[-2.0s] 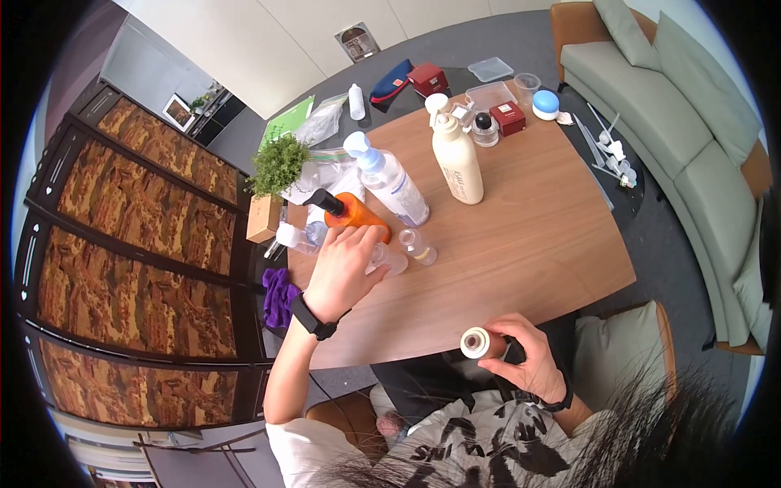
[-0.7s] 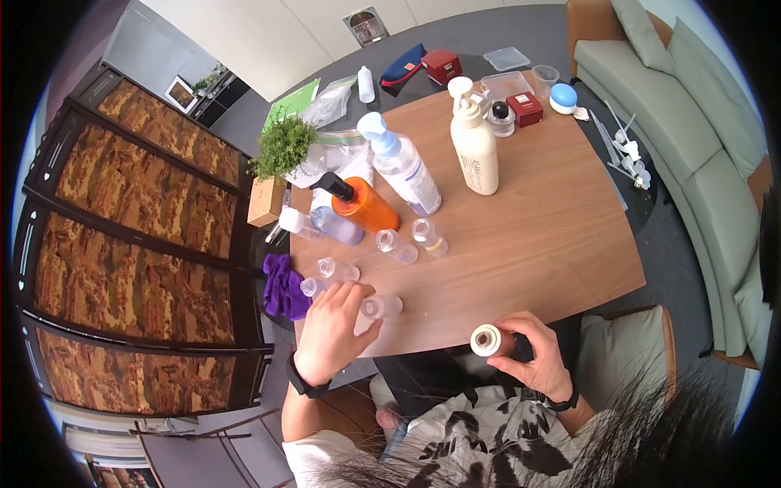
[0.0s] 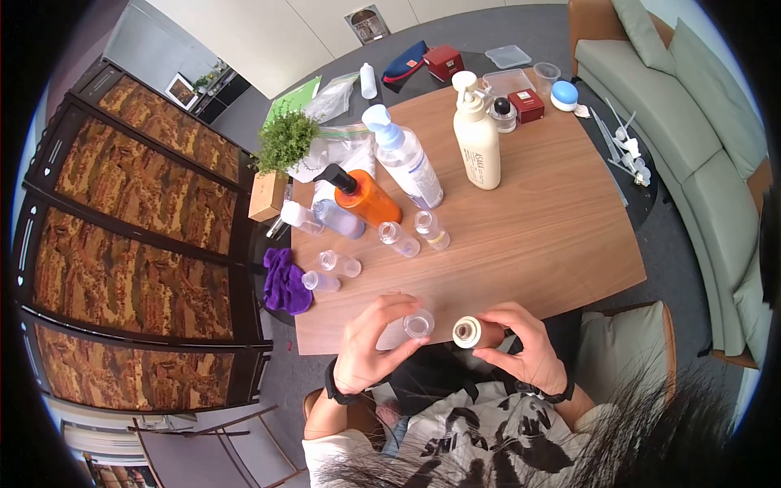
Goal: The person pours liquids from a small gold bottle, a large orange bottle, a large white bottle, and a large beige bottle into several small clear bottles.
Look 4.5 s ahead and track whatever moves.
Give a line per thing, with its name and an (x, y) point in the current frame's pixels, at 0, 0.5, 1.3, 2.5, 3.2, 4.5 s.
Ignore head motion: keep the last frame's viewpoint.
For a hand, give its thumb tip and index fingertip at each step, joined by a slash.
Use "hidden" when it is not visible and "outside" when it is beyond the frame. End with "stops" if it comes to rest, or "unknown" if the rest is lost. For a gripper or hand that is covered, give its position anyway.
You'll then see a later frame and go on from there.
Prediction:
small clear bottle: (417, 325) (428, 327) (421, 326) (397, 319) (433, 330) (371, 248)
left hand: (428, 342)/(414, 309) (420, 343)/(425, 322) (411, 347)/(431, 330) (411, 362)/(439, 335) (414, 354)/(438, 328) (340, 273)/(325, 235)

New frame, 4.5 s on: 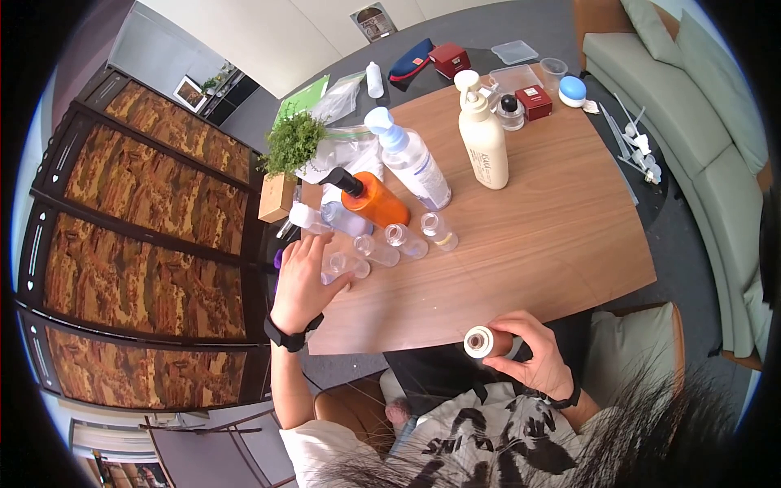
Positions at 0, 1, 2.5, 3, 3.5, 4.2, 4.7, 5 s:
small gold bottle: (488, 343) (484, 343) (473, 343) (474, 343) (473, 343) (475, 342) (471, 352) (465, 356)
small clear bottle: (349, 265) (392, 321) (418, 336) (416, 336) (408, 332) (408, 331) (425, 343) (382, 327)
left hand: (348, 275)/(333, 237) (392, 337)/(378, 309) (412, 353)/(432, 329) (407, 357)/(433, 333) (409, 360)/(438, 333) (416, 364)/(448, 334) (414, 360)/(432, 331) (384, 341)/(368, 313)
right hand: (483, 363)/(492, 326) (479, 366)/(488, 327) (469, 363)/(473, 327) (469, 364)/(473, 327) (469, 365)/(474, 328) (473, 362)/(475, 327) (469, 370)/(471, 333) (464, 378)/(467, 340)

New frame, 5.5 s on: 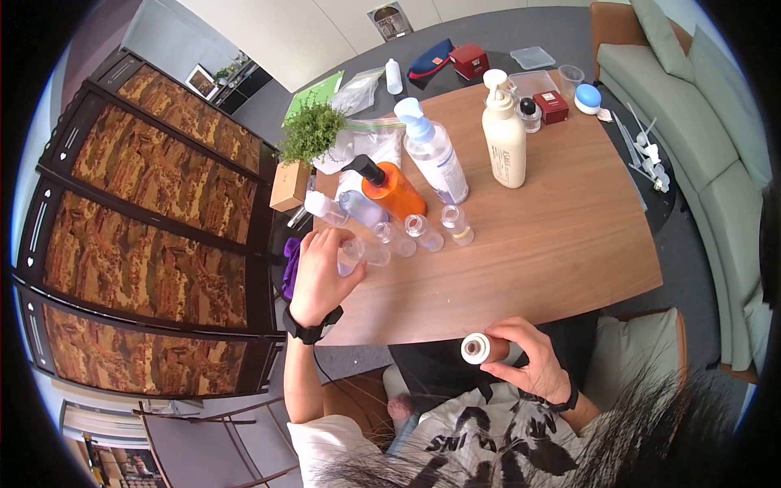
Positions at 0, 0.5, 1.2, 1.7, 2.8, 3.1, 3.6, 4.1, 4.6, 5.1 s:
small frosted clear bottle: (344, 272) (344, 272) (343, 270) (388, 334) (429, 337) (430, 338) (428, 339) (427, 338) (427, 357) (332, 271)
left hand: (360, 265)/(349, 241) (352, 269)/(338, 237) (347, 280)/(332, 264) (399, 347)/(384, 318) (420, 355)/(443, 329) (417, 355)/(445, 332) (416, 357)/(454, 336) (424, 362)/(456, 336) (426, 367)/(421, 335) (336, 280)/(322, 263)

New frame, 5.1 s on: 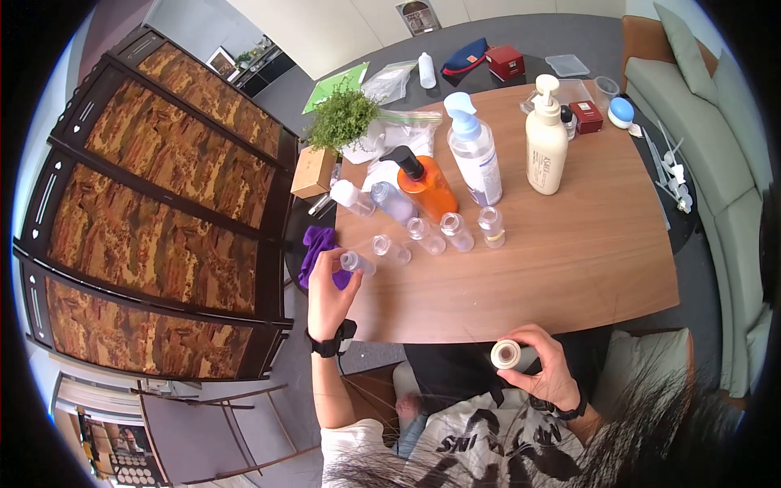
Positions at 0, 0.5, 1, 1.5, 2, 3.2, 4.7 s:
small gold bottle: (510, 355) (518, 346) (528, 339) (547, 341) (598, 282) (604, 268) (598, 269)
small pump cap with tube: hidden hidden hidden hidden hidden (687, 205) (659, 289)
left hand: (360, 273)/(347, 255) (361, 275)/(342, 250) (460, 339)/(473, 316) (496, 329)/(507, 309) (508, 331)/(506, 308) (566, 300)/(566, 270) (601, 285)/(588, 256)
right hand: (499, 374)/(507, 340) (505, 367)/(516, 332) (514, 361)/(526, 326) (533, 362)/(547, 324) (582, 298)/(601, 269) (684, 219)/(690, 202) (656, 302)/(663, 286)

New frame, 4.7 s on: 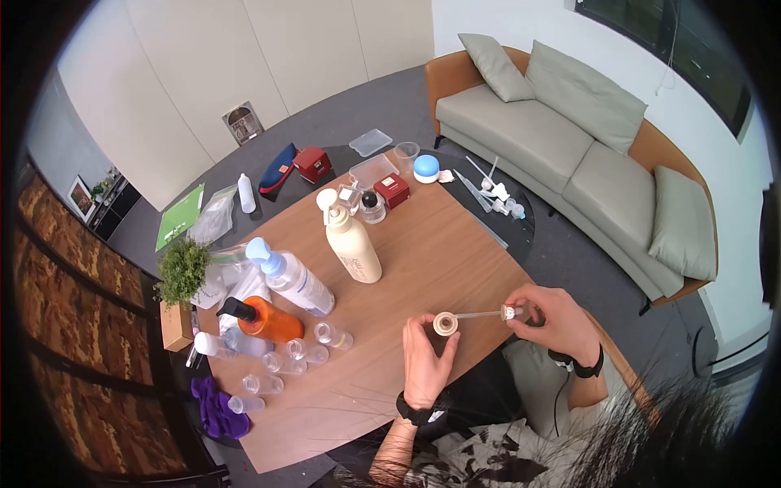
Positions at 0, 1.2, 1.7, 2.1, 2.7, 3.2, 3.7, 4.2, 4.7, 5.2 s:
small gold bottle: (444, 325) (443, 328) (443, 329) (444, 327) (445, 332) (450, 329) (364, 429) (189, 376) (218, 369) (229, 369)
small pump cap with tube: (509, 312) (445, 324) (445, 325) (446, 323) (446, 327) (451, 328) (361, 426) (173, 376) (205, 364) (215, 366)
left hand: (456, 334)/(431, 318) (455, 339)/(435, 320) (454, 339)/(436, 319) (457, 339)/(436, 321) (457, 341)/(439, 324) (456, 341)/(444, 320) (384, 439)/(351, 415) (200, 384)/(180, 365) (226, 376)/(210, 360) (232, 378)/(218, 358)
right hand: (512, 324)/(512, 307) (445, 338)/(455, 313) (441, 350)/(455, 315) (444, 345)/(455, 314) (450, 335)/(458, 312) (448, 342)/(455, 326) (474, 348)/(483, 342) (467, 359)/(476, 360) (468, 368)/(476, 366) (476, 364)/(483, 361)

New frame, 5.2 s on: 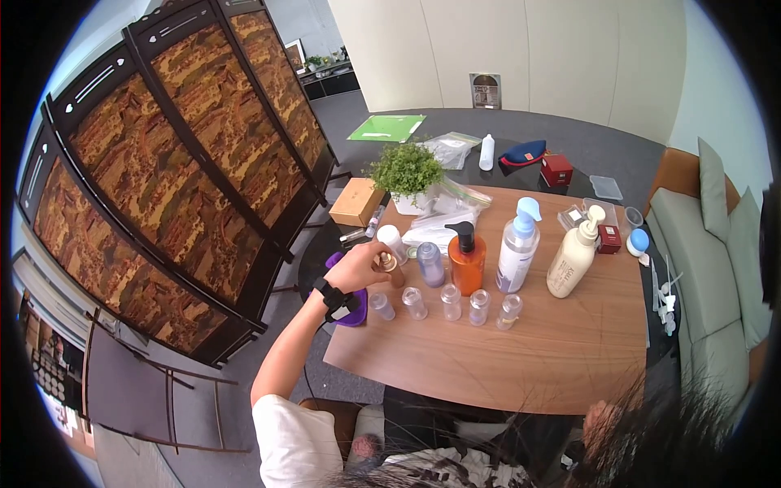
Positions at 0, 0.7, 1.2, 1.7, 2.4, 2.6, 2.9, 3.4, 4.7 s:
small clear bottle: (509, 312) (509, 312) (509, 312) (509, 312) (509, 312) (509, 312) (515, 315) (540, 377) (488, 388)
translucent lavender bottle: (431, 265) (431, 265) (431, 263) (392, 253) (561, 418) (564, 419) (564, 420) (562, 421) (546, 392)
left hand: (391, 279)/(390, 255) (421, 271)/(419, 239) (428, 270)/(417, 246) (395, 268)/(381, 229) (528, 346)/(529, 298) (510, 317)/(512, 289) (520, 321)/(524, 299) (546, 391)/(554, 364) (495, 405)/(506, 371)
right hand: (575, 413)/(576, 416) (638, 405)/(608, 395) (634, 419)/(595, 395) (599, 425)/(586, 388) (548, 440)/(552, 404) (554, 439)/(562, 404) (552, 441)/(563, 405) (548, 441)/(575, 402) (554, 410)/(561, 375)

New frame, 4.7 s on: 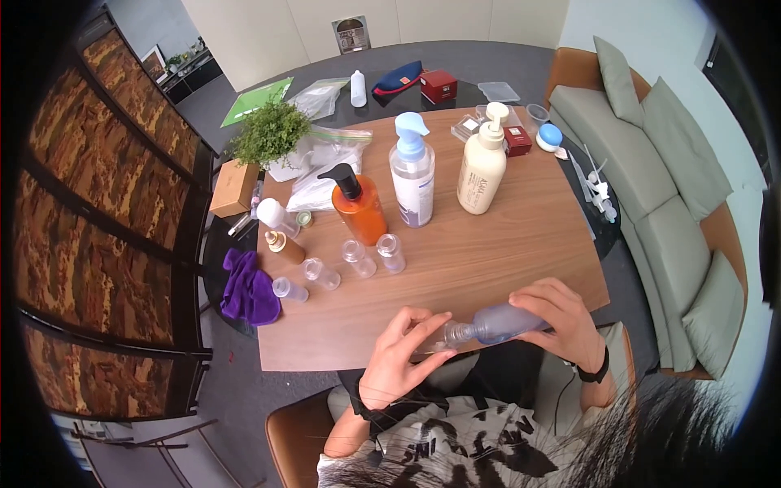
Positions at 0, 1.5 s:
small clear bottle: (437, 338) (454, 297)
translucent lavender bottle: (503, 322) (528, 308)
left hand: (452, 356)/(448, 316) (464, 312)/(456, 283)
right hand: (520, 339)/(514, 302) (515, 335)/(528, 291)

